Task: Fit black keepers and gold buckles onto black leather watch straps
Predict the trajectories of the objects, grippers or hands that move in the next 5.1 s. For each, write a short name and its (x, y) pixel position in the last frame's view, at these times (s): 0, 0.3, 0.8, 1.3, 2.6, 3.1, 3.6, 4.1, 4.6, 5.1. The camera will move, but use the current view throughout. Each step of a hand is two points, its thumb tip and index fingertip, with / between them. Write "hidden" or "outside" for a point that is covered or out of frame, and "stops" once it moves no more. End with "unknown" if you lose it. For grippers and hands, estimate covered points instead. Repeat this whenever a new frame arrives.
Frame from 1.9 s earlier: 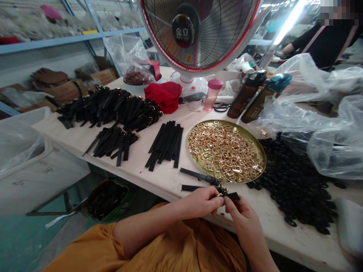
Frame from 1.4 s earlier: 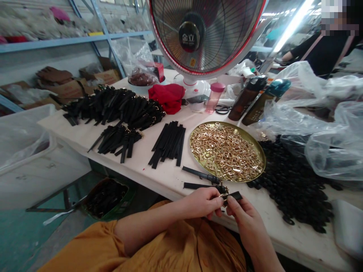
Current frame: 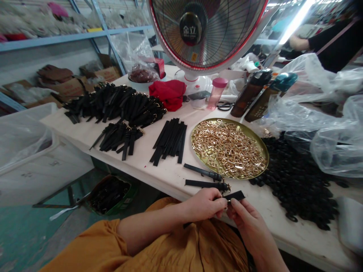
black leather strap with gold buckle: (230, 197) (231, 198) (230, 197) (232, 196) (246, 183) (247, 193) (238, 197) (237, 190) (238, 190) (240, 200)
right hand: (232, 200)/(232, 207) (232, 201)/(231, 207) (229, 200)/(230, 209) (231, 199)/(229, 201) (260, 185)/(254, 190) (263, 197)/(254, 196) (250, 201)/(242, 193) (254, 191)/(242, 185) (255, 187)/(245, 189) (250, 197)/(242, 203)

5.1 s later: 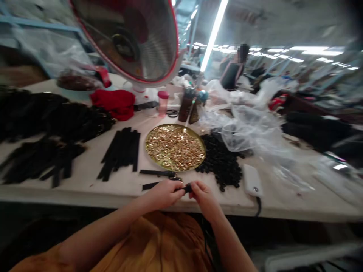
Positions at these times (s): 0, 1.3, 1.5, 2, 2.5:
black leather strap with gold buckle: (186, 189) (183, 189) (182, 190) (180, 194) (183, 196)
left hand: (185, 192)/(182, 199) (180, 189)/(176, 188) (181, 194)/(178, 191) (182, 201)/(182, 188) (181, 196)/(181, 195)
right hand: (191, 183)/(189, 190) (184, 186)/(179, 187) (187, 186)/(183, 188) (183, 189)/(184, 186) (184, 192)/(185, 194)

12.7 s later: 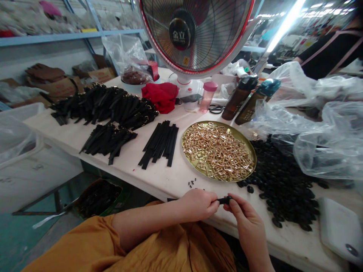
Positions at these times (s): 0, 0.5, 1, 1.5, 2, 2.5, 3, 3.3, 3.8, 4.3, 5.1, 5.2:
black leather strap: (218, 201) (215, 197) (217, 199) (226, 197) (226, 197) (212, 182) (213, 178) (214, 184) (211, 186) (212, 196) (214, 200) (214, 202)
small black keeper loop: (227, 199) (239, 202) (238, 200) (237, 197) (226, 198) hidden hidden hidden hidden hidden hidden hidden
gold buckle: hidden hidden hidden hidden hidden (240, 169) (235, 181) (223, 188) (232, 184) (216, 194) (216, 200) (217, 203)
left hand: (219, 204)/(213, 208) (216, 199)/(215, 207) (217, 201)/(216, 208) (229, 199)/(227, 206) (221, 198)/(226, 185) (213, 186)/(212, 190) (224, 183)/(220, 181) (220, 189)/(218, 188) (215, 190)/(214, 194) (216, 204)/(215, 204) (214, 205)/(212, 211) (216, 206)/(213, 212)
right hand: (231, 202)/(230, 196) (239, 202)/(236, 195) (252, 189)/(253, 191) (243, 197)/(240, 199) (230, 196)/(235, 184) (241, 169)/(239, 168) (237, 179)/(236, 182) (221, 191)/(223, 189) (232, 189)/(234, 186) (222, 195)/(220, 192) (219, 202)/(221, 204) (221, 202)/(222, 204)

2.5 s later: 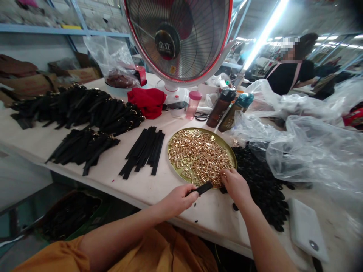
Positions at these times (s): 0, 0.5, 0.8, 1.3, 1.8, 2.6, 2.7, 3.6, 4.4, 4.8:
black leather strap: (196, 191) (196, 187) (198, 194) (195, 195) (196, 206) (198, 210) (198, 213) (199, 210) (203, 219) (204, 213)
gold buckle: (223, 176) (217, 189) (206, 197) (215, 192) (200, 204) (200, 211) (200, 213) (201, 209) (206, 217) hidden
left hand: (197, 195)/(197, 199) (207, 192)/(203, 190) (203, 199)/(202, 197) (199, 200)/(198, 203) (200, 214)/(199, 214) (198, 216)/(196, 222) (199, 217)/(196, 223) (204, 214)/(198, 220) (211, 227)/(202, 231) (207, 218)/(210, 220)
right hand: (223, 176)/(222, 175) (219, 188)/(218, 191) (204, 200)/(206, 198) (215, 198)/(216, 194) (205, 205)/(204, 201) (203, 212)/(205, 214) (205, 213)/(206, 214) (206, 210)/(207, 215) (209, 221)/(210, 223) (238, 212)/(236, 210)

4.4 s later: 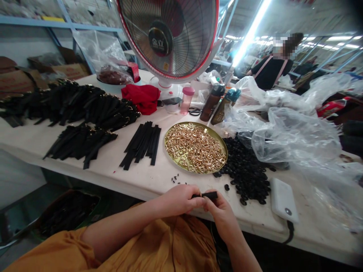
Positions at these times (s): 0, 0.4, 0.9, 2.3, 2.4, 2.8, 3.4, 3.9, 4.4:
black leather strap: (199, 196) (200, 193) (202, 185) (200, 192) (201, 191) (200, 193) (199, 192) (200, 193) (201, 195)
small black keeper loop: (227, 187) (227, 187) (219, 185) (210, 191) (210, 190) (207, 193) (203, 191) hidden hidden
left hand: (205, 201)/(198, 206) (202, 196)/(205, 199) (206, 187)/(207, 191) (201, 196)/(200, 200) (201, 195)/(200, 200) (200, 197)/(198, 202) (194, 194)/(200, 186) (197, 194)/(199, 185) (204, 196)/(194, 189)
right hand: (203, 197)/(205, 200) (228, 191)/(227, 190) (217, 187)/(219, 189) (212, 191)/(213, 190) (213, 190)/(213, 190) (210, 190)/(209, 189) (207, 190)/(206, 190) (212, 190)/(205, 192) (207, 196)/(202, 198)

